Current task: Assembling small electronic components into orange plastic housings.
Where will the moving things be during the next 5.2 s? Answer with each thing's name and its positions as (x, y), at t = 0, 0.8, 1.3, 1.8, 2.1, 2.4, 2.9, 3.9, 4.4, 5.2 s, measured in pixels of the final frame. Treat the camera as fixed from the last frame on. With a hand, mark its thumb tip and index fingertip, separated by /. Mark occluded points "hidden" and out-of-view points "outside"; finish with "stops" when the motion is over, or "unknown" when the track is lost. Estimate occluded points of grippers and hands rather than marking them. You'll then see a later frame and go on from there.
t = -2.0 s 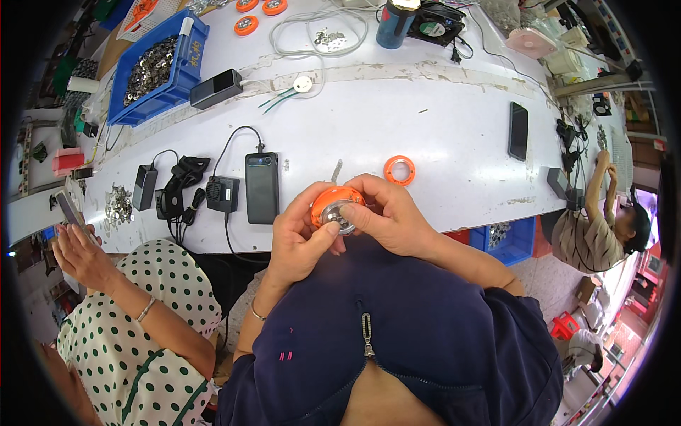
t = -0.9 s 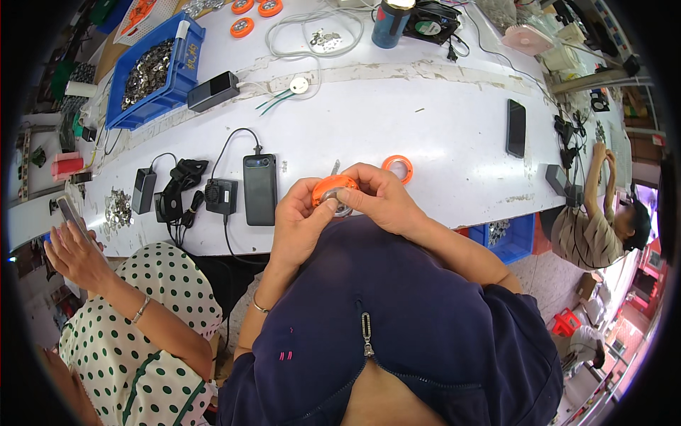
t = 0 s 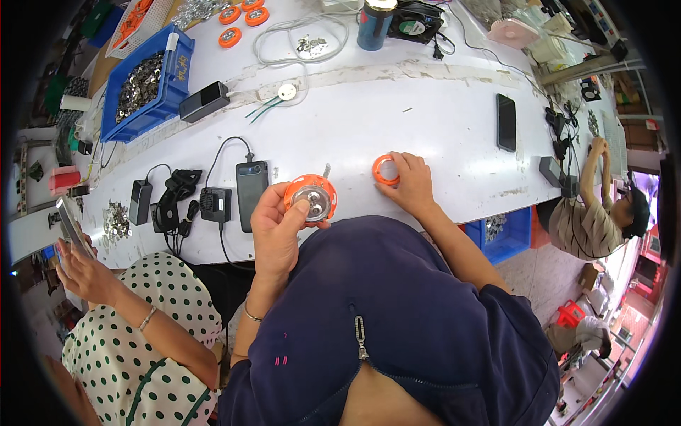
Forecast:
orange plastic housing base: (310, 199) (310, 200) (312, 208) (311, 205) (310, 202) (306, 205) (314, 203) (324, 204) (337, 204) (326, 204)
orange ring cover: (387, 170) (323, 234) (314, 232) (365, 176) (314, 224) (314, 211) (371, 168) (372, 202) (367, 229) (377, 250)
silver LED reflector: (311, 203) (312, 206) (329, 217) (313, 210) (328, 212) (323, 211) (316, 208) (326, 209) (339, 208) (329, 207)
clear plastic lens: (311, 203) (312, 206) (329, 217) (313, 210) (328, 212) (323, 211) (316, 208) (326, 209) (339, 208) (329, 207)
left hand: (301, 199)/(304, 187) (307, 209)/(306, 191) (307, 218)/(310, 196) (300, 211)/(304, 188) (303, 210)/(304, 188) (299, 211)/(302, 190) (302, 209)/(305, 189) (317, 208)/(320, 191) (331, 210)/(336, 193) (321, 207)/(324, 191)
right hand: (383, 186)/(395, 152) (346, 249)/(345, 198) (339, 248)/(331, 185) (370, 200)/(384, 146) (338, 254)/(328, 180) (340, 244)/(335, 166) (397, 165)/(370, 155) (398, 161)/(364, 162) (375, 193)/(363, 176) (395, 215)/(382, 209)

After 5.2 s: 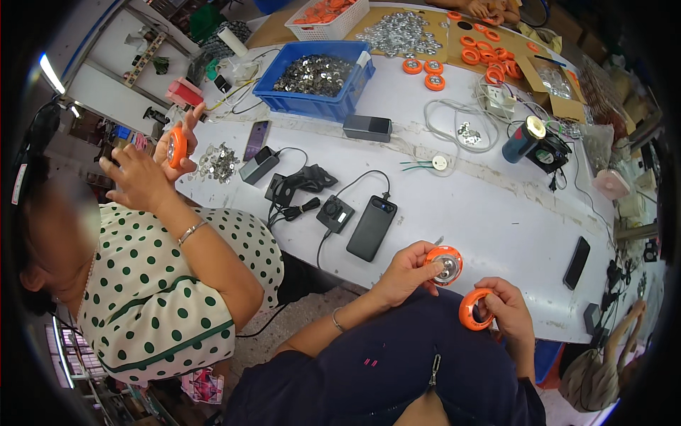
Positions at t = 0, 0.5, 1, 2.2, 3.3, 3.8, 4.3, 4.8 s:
orange plastic housing base: (444, 264) (445, 262) (447, 268) (442, 257) (437, 258) (438, 249) (434, 244) (432, 247)
orange ring cover: (477, 309) (456, 278) (459, 276) (458, 274) (455, 293) (448, 286) (443, 282) (439, 283)
silver LED reflector: (445, 267) hidden hidden (441, 263) (439, 263) (438, 254) (433, 248) (428, 252)
clear plastic lens: (445, 267) hidden hidden (441, 263) (439, 263) (438, 254) (433, 248) (428, 252)
left hand: (441, 264)/(446, 254) (445, 267)/(450, 256) (446, 271)/(455, 260) (436, 266)/(443, 241) (433, 256)/(442, 245) (434, 245)/(438, 233) (429, 237)/(434, 224) (427, 241)/(435, 229)
right hand: (484, 295)/(476, 287) (472, 272)/(466, 258) (474, 266)/(468, 258) (472, 277)/(469, 260) (454, 309)/(450, 284) (448, 303)/(437, 278) (442, 299)/(431, 273) (439, 298)/(427, 275)

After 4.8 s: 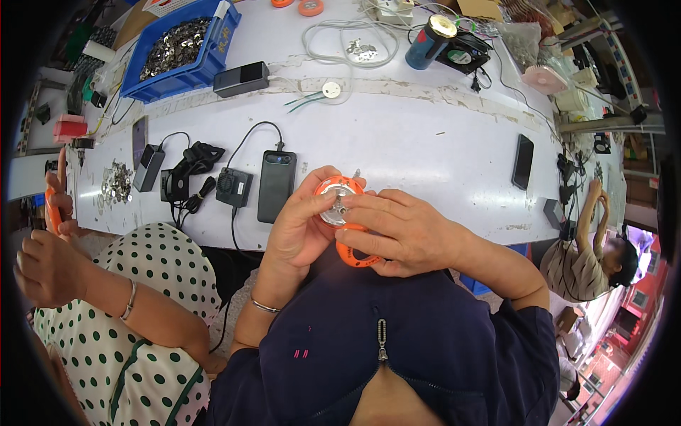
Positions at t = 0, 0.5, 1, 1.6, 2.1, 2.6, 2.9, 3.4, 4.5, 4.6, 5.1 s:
orange plastic housing base: (339, 197) (336, 202) (334, 203) (333, 207) (341, 209) (340, 209) (345, 211) (345, 212) (340, 202) stops
orange ring cover: (360, 244) (357, 248) (358, 256) (379, 236) (414, 191) stops
silver LED reflector: (337, 204) (336, 207) (334, 209) (335, 210) (343, 216) (342, 219) (349, 219) (356, 217) (342, 208) stops
clear plastic lens: (337, 204) (336, 207) (334, 209) (335, 210) (343, 216) (342, 219) (349, 219) (356, 217) (342, 208) stops
left hand: (330, 193)/(337, 174) (339, 199)/(343, 171) (341, 206)/(339, 172) (344, 207)/(339, 176) (359, 215)/(350, 176) (360, 219)/(349, 174) (369, 225)/(362, 182) (330, 225)/(358, 181) (344, 207)/(342, 171) (346, 208)/(343, 171) (349, 213)/(346, 172)
right hand: (371, 251)/(343, 236) (372, 255)/(343, 239) (371, 255)/(351, 243) (382, 249)/(373, 212) (397, 202)/(405, 162) (362, 234)/(354, 215) (365, 235)/(356, 214) (367, 233)/(362, 204) (358, 216)/(359, 181) (357, 217)/(350, 190) (355, 220)/(350, 194)

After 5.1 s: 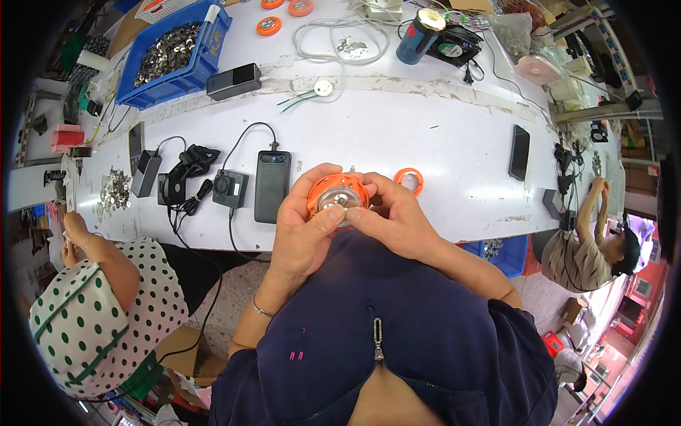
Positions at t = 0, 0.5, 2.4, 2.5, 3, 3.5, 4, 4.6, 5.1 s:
orange plastic housing base: (337, 197) (335, 197) (321, 192) (321, 193) (316, 194) (324, 189) (318, 193) (326, 194) (324, 194)
orange ring cover: (408, 182) (408, 182) (408, 182) (408, 182) (408, 182) (407, 179) (392, 183) (319, 198) (316, 197)
silver LED reflector: (338, 206) (336, 206) (324, 193) (324, 193) (317, 194) (325, 189) (319, 193) (330, 194) (326, 193)
clear plastic lens: (338, 206) (336, 206) (324, 193) (324, 193) (317, 194) (325, 189) (319, 193) (330, 194) (326, 193)
left hand: (341, 208)/(337, 167) (337, 206)/(335, 168) (311, 178)/(321, 159) (312, 177)/(322, 159) (308, 179)/(316, 166) (315, 176)/(325, 160) (311, 178)/(320, 163) (307, 171)/(331, 156) (292, 164)/(325, 153)
right hand: (348, 215)/(342, 190) (348, 209)/(341, 192) (337, 189)/(343, 167) (338, 190)/(346, 163) (361, 192)/(365, 156) (409, 197)/(414, 165) (397, 198)/(398, 166) (339, 223)/(325, 162) (336, 221)/(324, 159)

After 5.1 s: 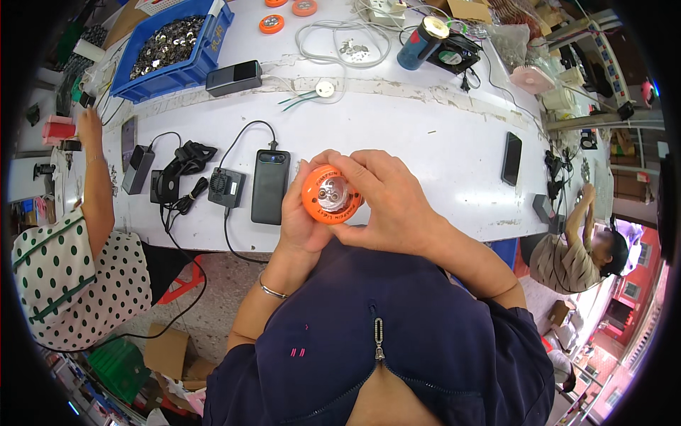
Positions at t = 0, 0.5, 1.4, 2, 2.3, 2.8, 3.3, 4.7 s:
orange ring cover: (332, 195) (328, 197) (323, 202) (323, 201) (323, 203) (319, 204) (408, 174) hidden
silver LED reflector: (332, 193) (331, 195) (326, 199) (326, 199) (326, 201) (325, 202) (325, 204) (336, 208)
clear plastic lens: (332, 193) (331, 195) (326, 199) (326, 199) (326, 201) (325, 202) (325, 204) (337, 210)
left hand: (298, 162)/(332, 152) (286, 163)/(335, 153) (287, 165)/(329, 157) (290, 163)/(330, 147) (291, 161)/(335, 148) (285, 161)/(324, 157) (295, 165)/(327, 169) (312, 164)/(342, 173)
right hand: (343, 221)/(335, 158) (341, 221)/(332, 163) (336, 223)/(330, 166) (338, 222)/(326, 165) (337, 225)/(325, 167) (333, 227)/(325, 167) (404, 187)/(417, 161) (343, 225)/(335, 193)

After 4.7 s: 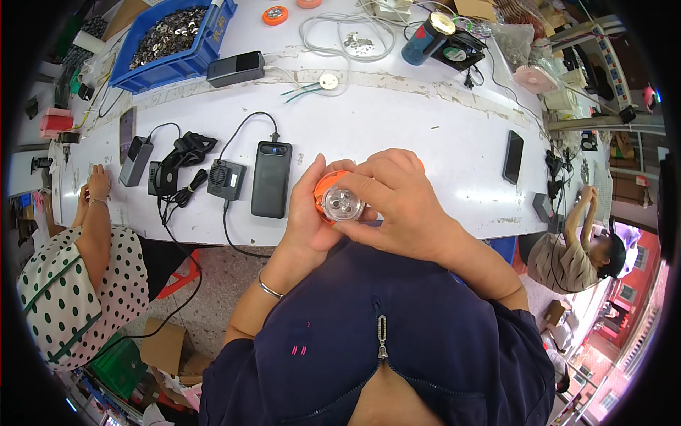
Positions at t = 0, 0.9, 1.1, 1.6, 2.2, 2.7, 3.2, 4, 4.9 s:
silver LED reflector: (342, 201) (339, 201) (337, 201) (343, 200) (343, 202) (383, 196) (383, 181) (355, 198) (350, 202)
clear plastic lens: (344, 202) (340, 203) (375, 174) hidden hidden hidden hidden hidden hidden
right hand: (349, 218)/(343, 184) (348, 218)/(348, 193) (372, 189)/(385, 160) (377, 185)/(390, 150) (349, 213)/(345, 187) (393, 189)/(384, 174) (396, 182)/(388, 164) (366, 191)/(368, 186) (360, 197)/(370, 187)

